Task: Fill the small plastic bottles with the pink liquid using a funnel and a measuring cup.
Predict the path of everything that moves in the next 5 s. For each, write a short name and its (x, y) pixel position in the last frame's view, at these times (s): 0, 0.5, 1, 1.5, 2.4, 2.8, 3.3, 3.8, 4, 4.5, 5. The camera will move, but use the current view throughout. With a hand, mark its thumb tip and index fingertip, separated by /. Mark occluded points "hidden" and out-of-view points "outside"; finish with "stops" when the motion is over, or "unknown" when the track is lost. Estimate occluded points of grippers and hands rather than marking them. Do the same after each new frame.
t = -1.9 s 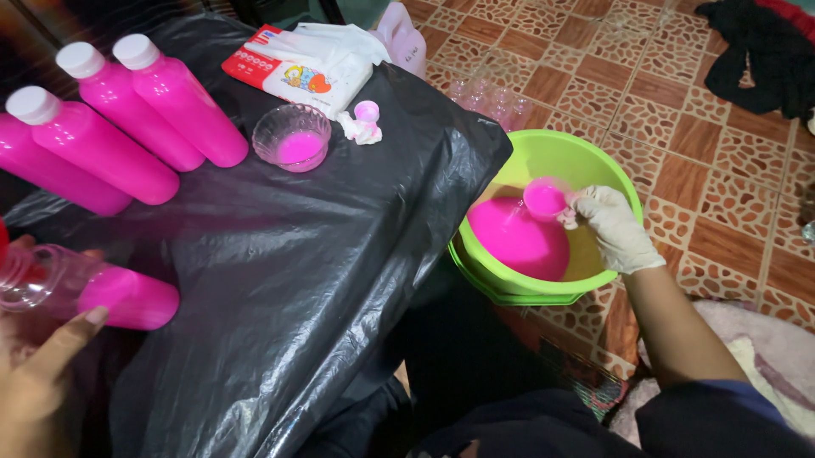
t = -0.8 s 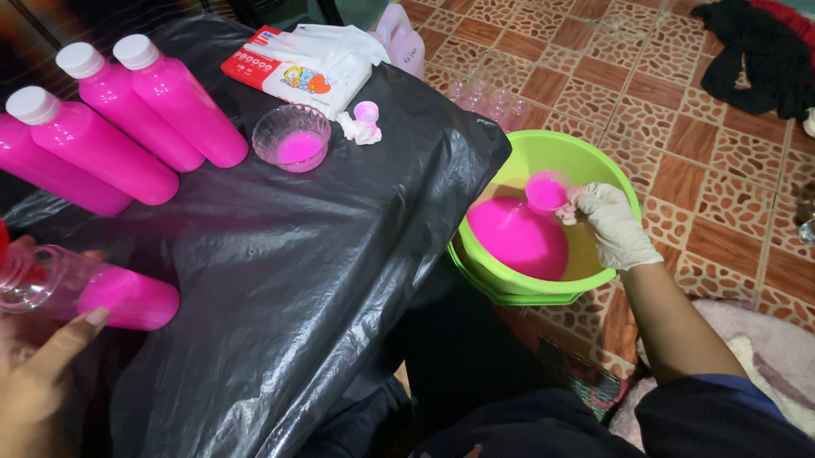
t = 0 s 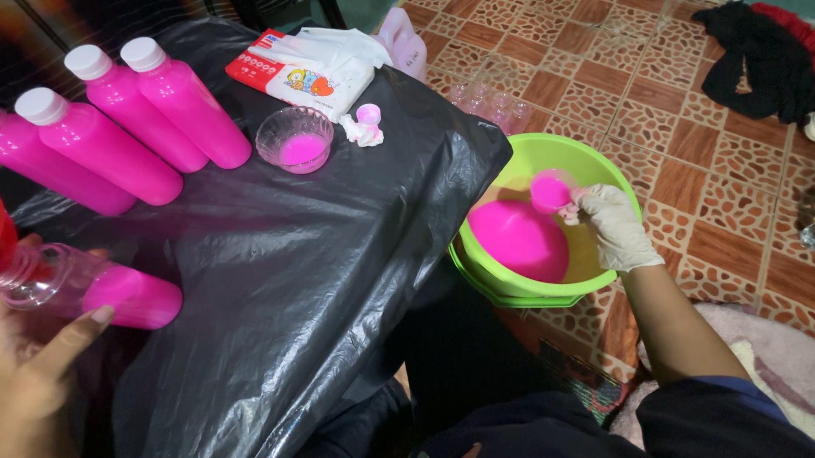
left hand: (105, 315)/(39, 243) (105, 316)/(37, 242) (117, 312)/(39, 243) stops

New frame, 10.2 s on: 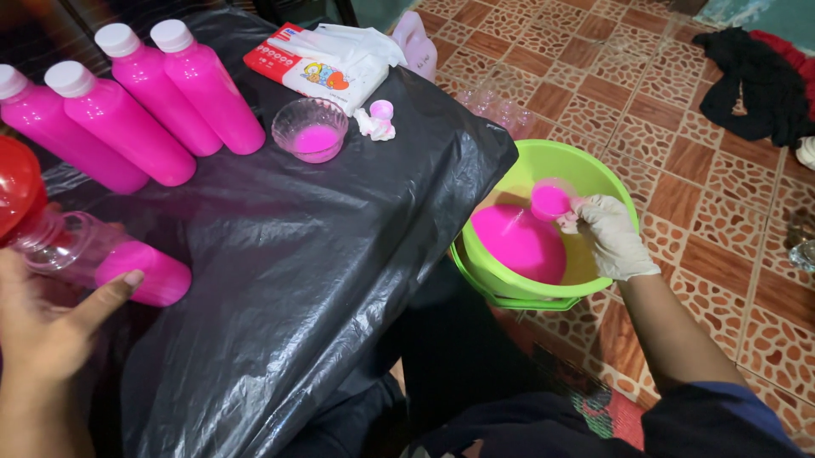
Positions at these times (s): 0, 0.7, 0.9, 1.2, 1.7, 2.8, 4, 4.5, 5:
clear plastic measuring cup: (551, 200) (554, 200) (556, 202) (557, 202) (557, 198) (555, 200) (588, 92) outside outside
left hand: (137, 280)/(75, 226) (135, 281)/(66, 232) (136, 280)/(67, 230) (137, 280)/(67, 228) (134, 281)/(64, 228) (133, 279)/(61, 230) (135, 273)/(66, 218) (141, 264)/(65, 207) (136, 266)/(47, 201)
right hand: (570, 199)/(564, 214) (574, 207)/(571, 214) (574, 201)/(568, 217) (575, 201)/(571, 217) (575, 199)/(574, 219) (575, 203)/(570, 214) (630, 84)/(633, 107) outside outside

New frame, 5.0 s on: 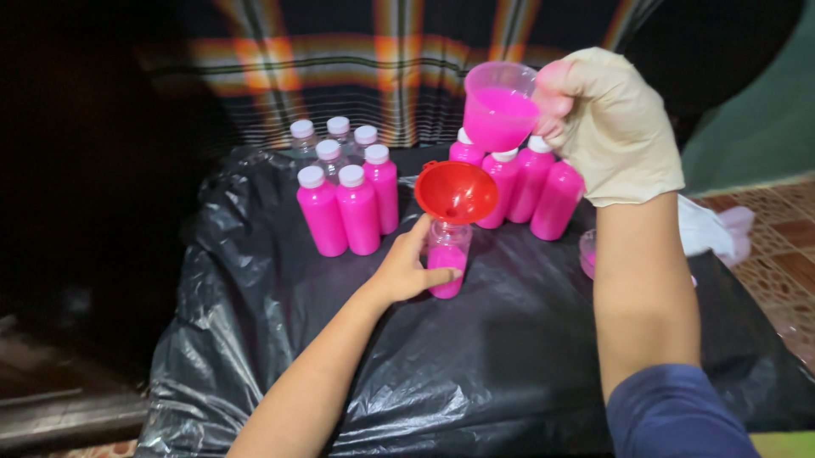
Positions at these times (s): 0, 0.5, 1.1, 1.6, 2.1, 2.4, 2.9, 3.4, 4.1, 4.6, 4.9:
clear plastic measuring cup: (502, 107) (479, 123) (460, 137) (471, 133) (462, 141) (460, 143) (458, 147) (460, 143) stops
right hand: (542, 81)/(558, 97) (518, 101)/(535, 118) (504, 120)/(504, 131) (505, 113)/(515, 133) (495, 124)/(494, 133) (490, 129)/(496, 143) stops

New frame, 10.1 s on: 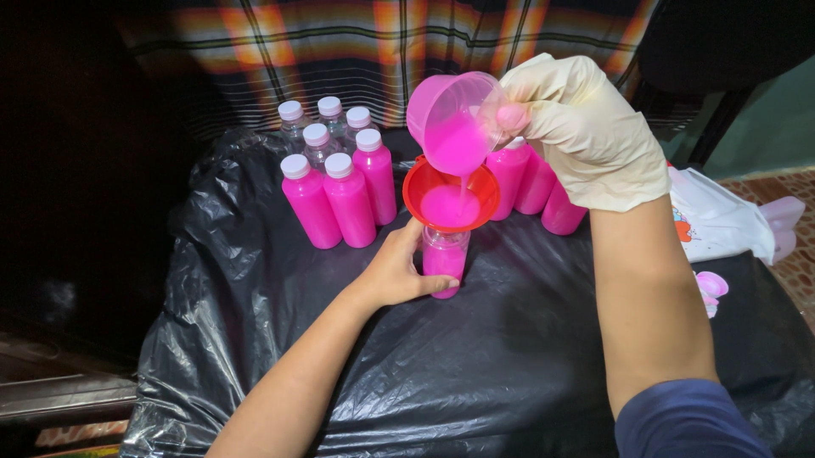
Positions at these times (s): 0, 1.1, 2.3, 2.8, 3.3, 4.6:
clear plastic measuring cup: (453, 122) (457, 100) (455, 88) (457, 80) (461, 69) (470, 73)
left hand: (458, 285)/(449, 213) (457, 284)/(448, 214) (456, 282)/(443, 206) (456, 280)/(438, 195) (455, 276)/(434, 198) (453, 270)/(419, 182)
right hand: (495, 113)/(490, 117) (489, 98)/(486, 112) (487, 94)/(483, 104) (492, 87)/(488, 96) (500, 81)/(503, 89) (522, 113)/(533, 109)

